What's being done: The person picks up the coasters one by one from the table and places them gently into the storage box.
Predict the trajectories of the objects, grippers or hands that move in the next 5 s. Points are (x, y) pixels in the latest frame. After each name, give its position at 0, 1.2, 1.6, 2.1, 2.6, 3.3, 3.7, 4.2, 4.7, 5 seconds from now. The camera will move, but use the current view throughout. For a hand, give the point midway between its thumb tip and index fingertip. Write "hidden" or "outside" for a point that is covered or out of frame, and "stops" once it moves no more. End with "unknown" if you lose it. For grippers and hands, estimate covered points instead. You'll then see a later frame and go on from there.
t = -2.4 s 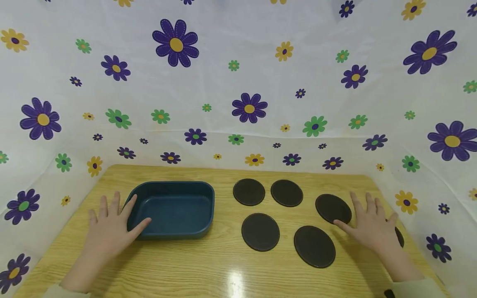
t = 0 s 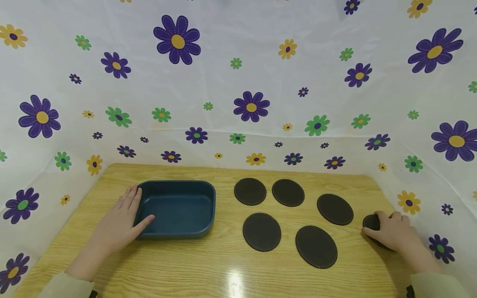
round black coaster: (380, 229) (347, 200) (325, 193) (299, 186) (271, 180) (217, 188) (194, 200) (188, 209) (192, 213) (192, 213)
right hand: (368, 218) (334, 195) (313, 188) (289, 183) (262, 178) (210, 188) (187, 200) (180, 208) (185, 206) (194, 198)

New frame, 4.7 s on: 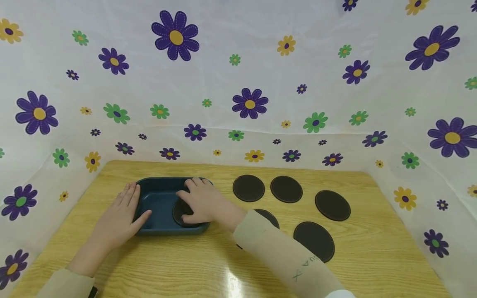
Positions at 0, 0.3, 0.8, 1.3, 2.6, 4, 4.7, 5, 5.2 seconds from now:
round black coaster: (332, 205) (332, 205) (332, 205) (332, 205) (332, 205) (326, 198) (293, 180) (276, 177) (265, 177)
right hand: (184, 203) (193, 195) (226, 183) (264, 179) (317, 193) (315, 193) (283, 178) (267, 174) (256, 175)

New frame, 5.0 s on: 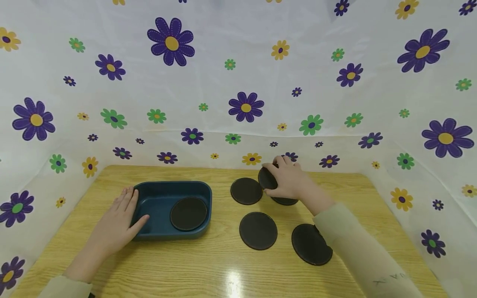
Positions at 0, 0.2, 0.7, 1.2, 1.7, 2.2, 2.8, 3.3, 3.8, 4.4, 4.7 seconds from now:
round black coaster: (273, 180) (262, 179) (232, 182) (206, 190) (188, 203) (183, 211) (186, 215) stops
right hand: (264, 176) (253, 178) (226, 183) (201, 191) (182, 203) (176, 212) (180, 208) (196, 196) (216, 188) (240, 187) (248, 186)

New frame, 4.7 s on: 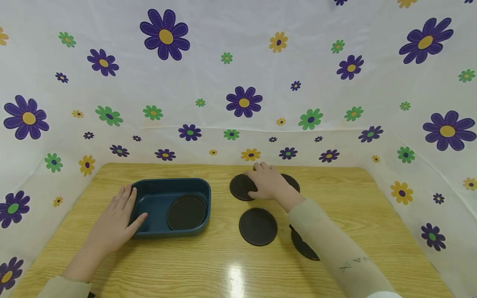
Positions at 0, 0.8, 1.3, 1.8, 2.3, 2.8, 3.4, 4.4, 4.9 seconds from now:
round black coaster: (285, 187) (283, 186) (282, 185) (282, 185) (281, 185) (273, 181) (257, 178) (222, 178) (204, 186)
right hand: (247, 182) (265, 183) (268, 184) (269, 184) (269, 184) (261, 180) (246, 178) (214, 179) (197, 189)

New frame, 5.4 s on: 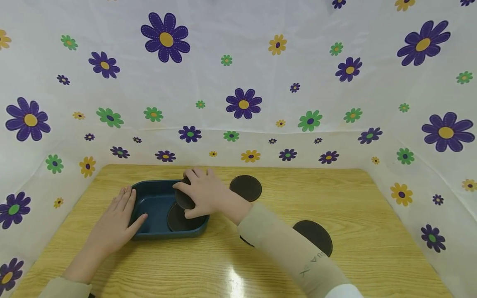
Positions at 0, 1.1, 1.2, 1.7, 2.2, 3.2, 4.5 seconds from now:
round black coaster: (190, 195) (184, 208) (185, 209) stops
right hand: (183, 198) (175, 210) (175, 211) (180, 206) (193, 195) (224, 186) (233, 189)

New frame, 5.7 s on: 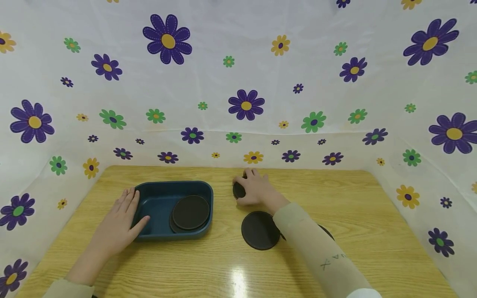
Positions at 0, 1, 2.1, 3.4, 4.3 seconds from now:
round black coaster: (247, 187) (230, 180) (199, 190) (186, 209) (189, 212)
right hand: (236, 189) (222, 183) (192, 195) (178, 208) (199, 209)

